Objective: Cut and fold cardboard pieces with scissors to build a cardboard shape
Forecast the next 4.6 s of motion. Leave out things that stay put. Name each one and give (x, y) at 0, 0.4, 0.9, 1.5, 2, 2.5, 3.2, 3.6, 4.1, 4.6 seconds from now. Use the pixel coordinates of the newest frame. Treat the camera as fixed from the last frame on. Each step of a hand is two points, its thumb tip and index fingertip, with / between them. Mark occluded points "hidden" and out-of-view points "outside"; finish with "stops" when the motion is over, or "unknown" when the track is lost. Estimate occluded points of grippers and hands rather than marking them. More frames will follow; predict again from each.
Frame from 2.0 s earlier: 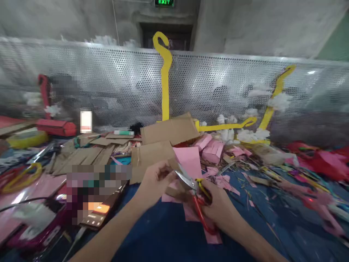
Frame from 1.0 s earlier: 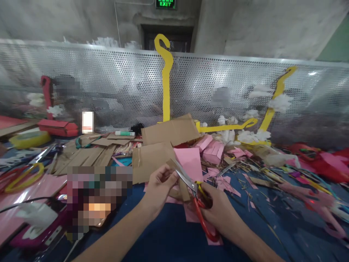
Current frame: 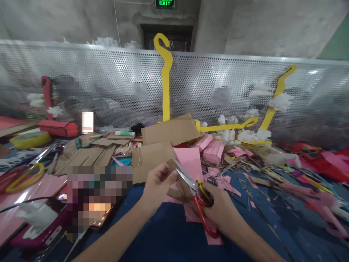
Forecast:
scissors with red and yellow handles: (196, 190) (196, 190) (203, 186) (196, 189) stops
right hand: (202, 203)/(203, 201) (202, 204)/(203, 201) (196, 195)/(203, 194) (199, 203)/(201, 197) (201, 202)/(201, 198) (195, 200)/(199, 196) (198, 202)/(200, 199) (200, 204)/(201, 201) (201, 202)/(201, 201) (203, 201)/(202, 200)

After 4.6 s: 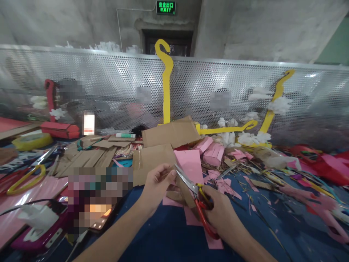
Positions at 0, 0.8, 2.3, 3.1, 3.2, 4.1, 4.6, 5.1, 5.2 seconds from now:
scissors with red and yellow handles: (197, 192) (199, 191) (202, 184) (210, 188) stops
brown cardboard strip: (184, 189) (185, 188) (173, 185) (180, 192) (181, 194) (180, 171) (187, 194) (187, 195) (184, 189)
brown cardboard strip: (178, 198) (178, 198) (178, 198) (196, 205) (196, 203) (216, 173) (203, 177) (206, 175) (206, 175)
left hand: (178, 171)/(176, 173) (179, 171)/(178, 175) (174, 169)/(175, 171) (180, 196)/(174, 194) (180, 200)/(177, 197) (176, 176)/(179, 185) (181, 190)/(179, 199) (179, 192)/(177, 200) (176, 185)/(173, 194)
right hand: (203, 204)/(203, 203) (204, 202)/(207, 203) (206, 190)/(206, 190) (201, 206)/(195, 203) (206, 202)/(196, 198) (221, 177)/(217, 177) (211, 181)/(206, 180) (211, 178)/(208, 177) (213, 177)/(209, 176)

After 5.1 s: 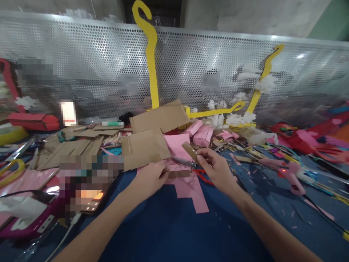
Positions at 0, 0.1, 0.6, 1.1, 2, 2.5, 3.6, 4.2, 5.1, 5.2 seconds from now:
brown cardboard strip: (177, 174) (173, 169) (158, 145) (160, 145) (175, 181) hidden (180, 184) stops
brown cardboard strip: (191, 153) (192, 153) (182, 171) (181, 163) (180, 177) stops
left hand: (169, 172)/(167, 179) (165, 166)/(164, 174) (152, 148)/(150, 157) (154, 148)/(155, 154) (170, 189)/(178, 168) unknown
right hand: (198, 157)/(196, 156) (200, 156)/(197, 155) (191, 171)/(193, 175) (186, 167)/(187, 170) (188, 173)/(186, 176) (185, 175)/(184, 178) (194, 171)/(188, 172) (195, 172)/(189, 174) stops

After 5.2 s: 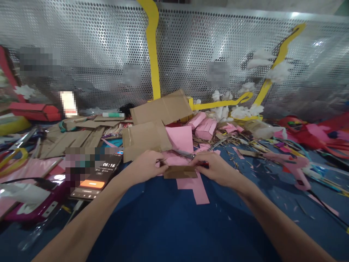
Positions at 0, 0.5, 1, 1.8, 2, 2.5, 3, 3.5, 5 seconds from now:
brown cardboard strip: (181, 169) (180, 169) (165, 161) (181, 170) (181, 169) (182, 169) (182, 169) (183, 159) (182, 170)
left hand: (167, 166)/(166, 172) (169, 166)/(167, 171) (166, 143)/(179, 144) (171, 169)/(171, 174) (171, 170)/(172, 175) (170, 173)/(171, 176) (170, 173)/(171, 175) (175, 164)/(175, 159) (170, 175)/(171, 180)
right hand: (198, 166)/(191, 168) (197, 166)/(192, 168) (192, 160)/(188, 161) (195, 168)/(195, 171) (196, 168)/(197, 172) (196, 170)/(196, 173) (197, 171)/(196, 173) (189, 167)/(192, 149) (194, 174)/(194, 178)

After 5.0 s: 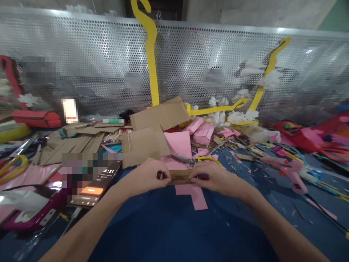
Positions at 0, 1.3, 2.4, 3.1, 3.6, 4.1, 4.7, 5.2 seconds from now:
brown cardboard strip: (180, 175) (181, 166) (188, 168) (176, 174) (176, 175) (175, 174) (180, 174) (179, 174)
left hand: (168, 181)/(169, 185) (174, 184)/(175, 178) (175, 183)/(168, 175) (161, 182)/(166, 176) (162, 182)/(166, 175) (165, 178)/(167, 174) (166, 171)/(165, 177) (168, 171)/(164, 177)
right hand: (192, 179)/(192, 183) (199, 162)/(196, 163) (191, 168)/(189, 165) (182, 172)/(176, 171) (181, 172)/(175, 172) (181, 172)/(174, 172) (196, 168)/(192, 172) (194, 171)/(188, 171)

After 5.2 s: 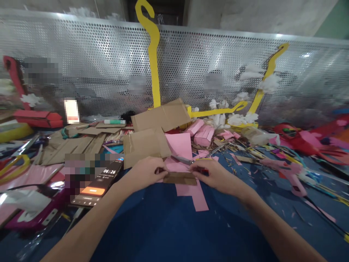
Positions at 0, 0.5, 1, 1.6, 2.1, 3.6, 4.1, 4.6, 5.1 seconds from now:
brown cardboard strip: (181, 180) (180, 181) (180, 177) (177, 182) (182, 176) (185, 182) (188, 184) (187, 179) (185, 179)
brown cardboard strip: (181, 175) (158, 165) (178, 161) (186, 165) (186, 164) (189, 172) (190, 177) (189, 173) (186, 173)
left hand: (169, 172)/(165, 178) (157, 169)/(149, 172) (169, 163)/(172, 164) (183, 175)/(184, 179) (183, 163)/(187, 180) (192, 179)/(196, 180) (187, 180)/(195, 192) (189, 176)/(190, 194) (189, 178)/(186, 195)
right hand: (195, 172)/(189, 172) (189, 184)/(188, 179) (191, 178)/(185, 175) (193, 161)/(188, 159) (191, 161)/(184, 151) (187, 172)/(182, 161) (195, 171)/(185, 166) (191, 175)/(184, 170) (190, 174)/(181, 169)

